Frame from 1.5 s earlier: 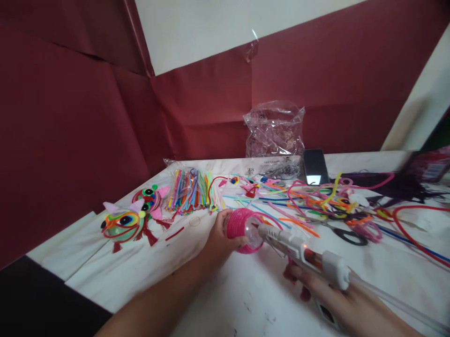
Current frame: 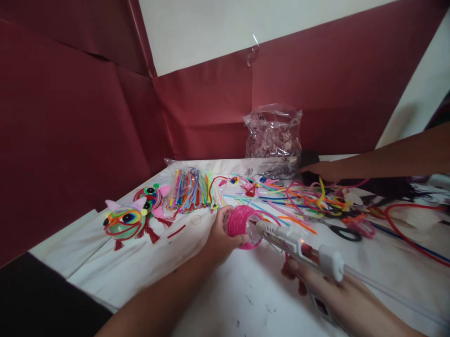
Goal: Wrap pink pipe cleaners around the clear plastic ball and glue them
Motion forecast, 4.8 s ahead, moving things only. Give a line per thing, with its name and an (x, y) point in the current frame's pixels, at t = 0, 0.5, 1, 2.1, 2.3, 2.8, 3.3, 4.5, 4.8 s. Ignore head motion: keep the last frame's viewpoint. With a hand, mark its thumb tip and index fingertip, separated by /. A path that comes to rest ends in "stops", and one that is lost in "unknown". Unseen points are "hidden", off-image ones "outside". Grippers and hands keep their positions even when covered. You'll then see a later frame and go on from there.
white hot glue gun: (304, 251) (304, 252) (308, 248) (310, 249) (310, 249) (311, 251) (310, 250) (305, 259) (304, 261)
long pink pipe cleaner: (278, 221) (279, 223) (290, 253) (289, 253) (279, 220) (279, 219) (292, 253) (291, 255) (279, 223)
left hand: (251, 238)/(234, 210) (251, 240)/(235, 210) (251, 241)/(235, 210) (251, 241)/(234, 211) (251, 241)/(235, 211) (253, 242)/(235, 211) (252, 241)/(234, 211) (255, 247)/(237, 215) (251, 240)/(235, 212)
right hand: (289, 256)/(288, 271) (291, 259)/(289, 274) (293, 252)/(295, 277) stops

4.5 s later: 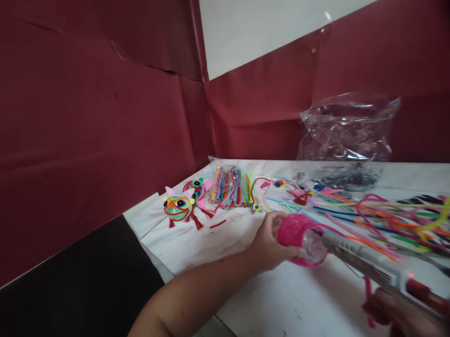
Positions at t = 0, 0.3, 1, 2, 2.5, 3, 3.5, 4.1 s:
clear plastic ball wrapped in pink: (301, 240) (296, 235) (301, 233) (298, 234) (304, 241) (310, 245) stops
white hot glue gun: (393, 292) (390, 294) (409, 291) outside outside stops
long pink pipe cleaner: (366, 281) (349, 238) (355, 240) (358, 253) (368, 296) (395, 325) (390, 322) (394, 333)
left hand: (311, 257)/(287, 218) (305, 248)/(284, 214) (305, 245)/(282, 213) (302, 242)/(284, 213) (316, 262)/(293, 218) (318, 269)/(299, 222) (319, 270)/(299, 223) (321, 262)/(299, 225)

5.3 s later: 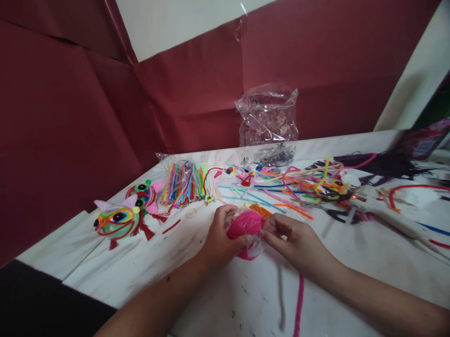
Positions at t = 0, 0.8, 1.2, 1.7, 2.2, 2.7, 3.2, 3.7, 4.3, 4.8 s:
long pink pipe cleaner: (302, 281) (299, 278) (300, 281) (302, 280) (303, 278) (303, 279) (299, 281) (295, 274) (302, 279) (302, 279)
left hand: (252, 238)/(237, 211) (249, 236)/(236, 210) (251, 237)/(236, 212) (250, 237)/(236, 211) (252, 234)/(235, 212) (248, 230)/(235, 212) (254, 236)/(238, 214) stops

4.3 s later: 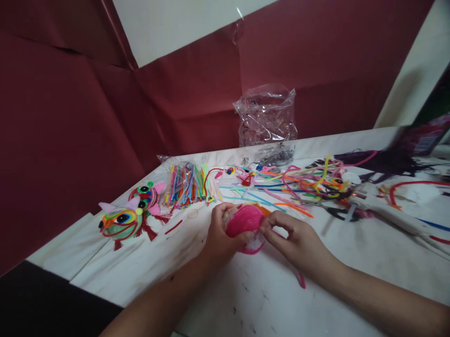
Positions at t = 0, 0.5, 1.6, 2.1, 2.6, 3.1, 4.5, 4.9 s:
clear plastic ball wrapped in pink: (245, 227) (247, 227) (246, 227) (235, 215) (236, 213) (235, 218) (239, 224) (241, 225)
long pink pipe cleaner: (300, 275) (300, 275) (301, 277) (276, 219) (278, 217) (274, 215) (278, 213) (290, 273)
small bent purple pipe cleaner piece: hidden hidden hidden outside outside hidden (330, 239) (330, 239)
left hand: (253, 235)/(233, 209) (253, 235)/(235, 209) (256, 238)/(238, 209) (238, 214)/(221, 197) (240, 214)/(223, 197) (234, 214)/(224, 202) (236, 217)/(227, 207) (249, 234)/(231, 208)
right hand: (264, 227)/(265, 237) (263, 226)/(268, 236) (263, 227)/(267, 237) (312, 150)/(312, 159) outside (323, 207)/(322, 216) (258, 246)/(244, 241) (261, 231)/(258, 230)

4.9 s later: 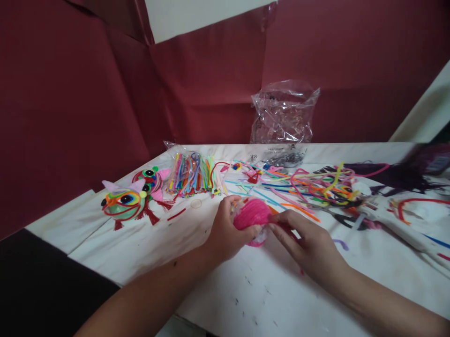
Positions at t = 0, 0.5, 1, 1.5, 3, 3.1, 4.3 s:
long pink pipe cleaner: (302, 271) (302, 264) (303, 264) (305, 264) hidden hidden (311, 214)
left hand: (259, 229)/(241, 201) (257, 226)/(244, 196) (262, 229)/(247, 201) (257, 225)/(245, 201) (260, 226)/(244, 198) (262, 231)/(246, 197) (251, 212)/(243, 200)
right hand: (273, 226)/(269, 225) (271, 216)/(275, 225) (272, 216)/(274, 221) (276, 214)/(275, 221) (273, 221)/(272, 228) (274, 220)/(273, 226) (274, 222)/(266, 213)

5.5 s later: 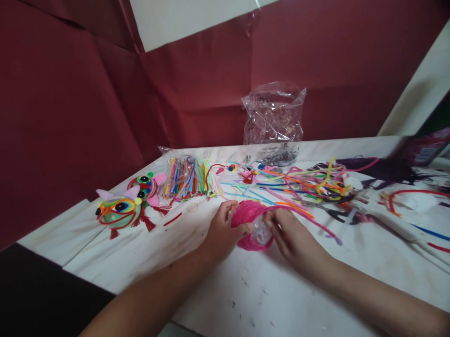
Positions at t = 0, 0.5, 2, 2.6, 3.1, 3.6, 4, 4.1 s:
long pink pipe cleaner: (306, 215) (299, 217) (302, 270) (298, 266) (298, 270) stops
left hand: (252, 225)/(240, 205) (251, 227)/(236, 200) (254, 231)/(238, 200) (249, 220)/(239, 200) (249, 222)/(240, 201) (258, 232)/(242, 202) stops

